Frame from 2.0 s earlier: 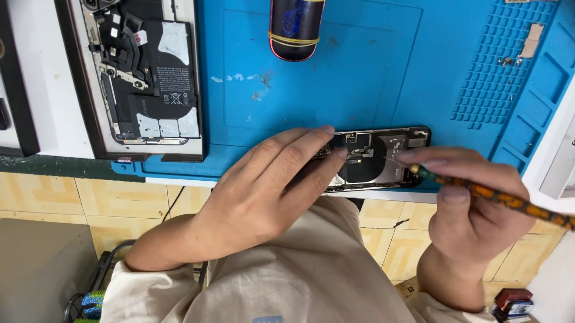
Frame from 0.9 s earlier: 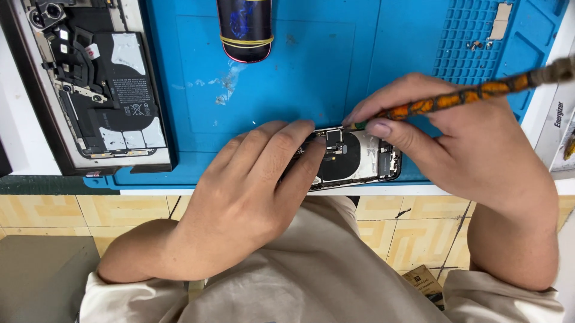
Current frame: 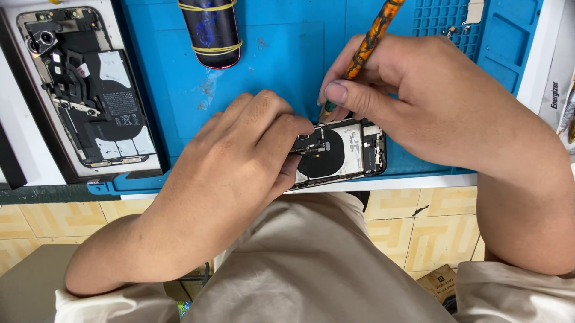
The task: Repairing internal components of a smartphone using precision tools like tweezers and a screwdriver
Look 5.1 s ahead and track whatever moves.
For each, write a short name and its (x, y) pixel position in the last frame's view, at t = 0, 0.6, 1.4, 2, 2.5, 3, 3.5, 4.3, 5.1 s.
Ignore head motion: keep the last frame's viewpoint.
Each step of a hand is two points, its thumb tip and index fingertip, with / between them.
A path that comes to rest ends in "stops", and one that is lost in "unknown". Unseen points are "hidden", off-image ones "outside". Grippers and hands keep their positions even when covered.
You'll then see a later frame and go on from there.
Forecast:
orange and black skull-topped screwdriver: (366, 49) (361, 50) (433, 210) (407, 179) (361, 142) (357, 141) (358, 144) (359, 148) (348, 154)
opened smartphone housing with exposed charging coil: (313, 156) (315, 158) (311, 160) (313, 160) (312, 163) (311, 162) (304, 165) (296, 159) (294, 158)
left hand: (289, 157)/(300, 133) (278, 160)/(309, 133) (277, 157)/(301, 139) (268, 142)/(298, 137) (272, 141)/(298, 136) (271, 138)/(292, 140) (278, 156)/(308, 132) (274, 154)/(292, 128) (274, 149)/(285, 119)
right hand: (328, 90)/(325, 100) (327, 88)/(324, 100) (404, 197)/(400, 175) (392, 180)/(395, 138) (324, 153)/(354, 123) (331, 149)/(347, 120) (330, 147)/(347, 123) (324, 149)/(346, 125) (319, 150)/(330, 131)

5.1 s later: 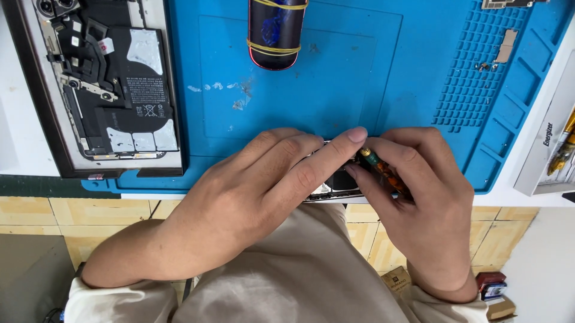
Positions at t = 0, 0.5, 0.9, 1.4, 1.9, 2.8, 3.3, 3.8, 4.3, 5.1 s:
orange and black skull-topped screwdriver: (383, 170) (364, 177) (380, 156) (377, 148) (382, 155) (372, 183) (373, 166) (373, 173) (467, 175) (504, 136)
opened smartphone housing with exposed charging coil: (334, 170) (330, 172) (326, 172) (324, 170) (323, 170) (319, 174) (317, 174) (315, 175) (314, 182) (343, 182)
left hand: (320, 161)/(354, 136) (318, 158)/(351, 134) (312, 143)/(351, 130) (315, 151)/(347, 135) (316, 149)/(349, 140) (310, 149)/(342, 138) (307, 146)/(342, 138) (303, 148)/(347, 142) (307, 150)/(354, 139) (318, 158)/(360, 148)
right hand: (351, 163)/(368, 146) (357, 165)/(361, 151) (352, 158)/(365, 136) (350, 154)/(364, 133) (349, 160)/(367, 144) (351, 159)/(356, 145) (355, 160)/(368, 140) (357, 163)/(373, 143) (455, 184)/(506, 111) (402, 149)/(396, 135)

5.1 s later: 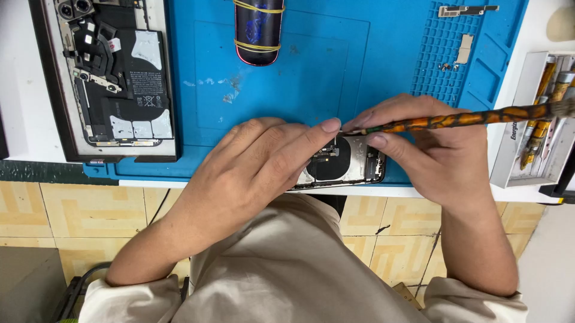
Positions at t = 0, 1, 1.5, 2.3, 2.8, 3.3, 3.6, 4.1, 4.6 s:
orange and black skull-topped screwdriver: (454, 119) (437, 130) (438, 106) (423, 77) (426, 81) (418, 75) (385, 60) (364, 63) (355, 63)
opened smartphone housing with exposed charging coil: (316, 161) (309, 155) (311, 154) (311, 155) (312, 154) (312, 154) (314, 152) (315, 152) (319, 149)
left hand: (296, 144)/(326, 126) (306, 151)/(325, 131) (306, 149)/(324, 131) (301, 152)/(297, 157) (301, 151)/(305, 147) (302, 148)/(307, 136) (304, 149)/(309, 136) (302, 148)/(310, 136) (302, 146)/(314, 134)
right hand: (371, 136)/(366, 124) (352, 141)/(349, 128) (352, 131)/(346, 125) (352, 121)/(375, 95) (353, 125)/(374, 99) (348, 125)/(369, 98) (341, 117)/(350, 67) (338, 111)/(340, 84) (338, 107)/(334, 86)

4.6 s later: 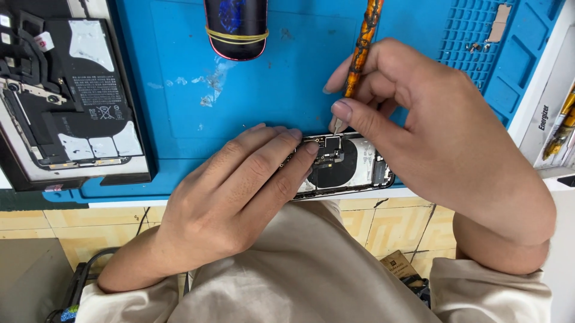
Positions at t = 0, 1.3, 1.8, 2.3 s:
orange and black skull-topped screwdriver: (361, 52) (410, 53) (427, 84) hidden
opened smartphone housing with exposed charging coil: (317, 166) (324, 153) (319, 166) (315, 151)
left hand: (297, 163)/(311, 147) (305, 161)/(311, 151) (300, 181)/(309, 172) (297, 153)/(303, 152)
right hand: (340, 108)/(334, 81) (354, 136)/(359, 108) (355, 147)/(355, 131) unknown

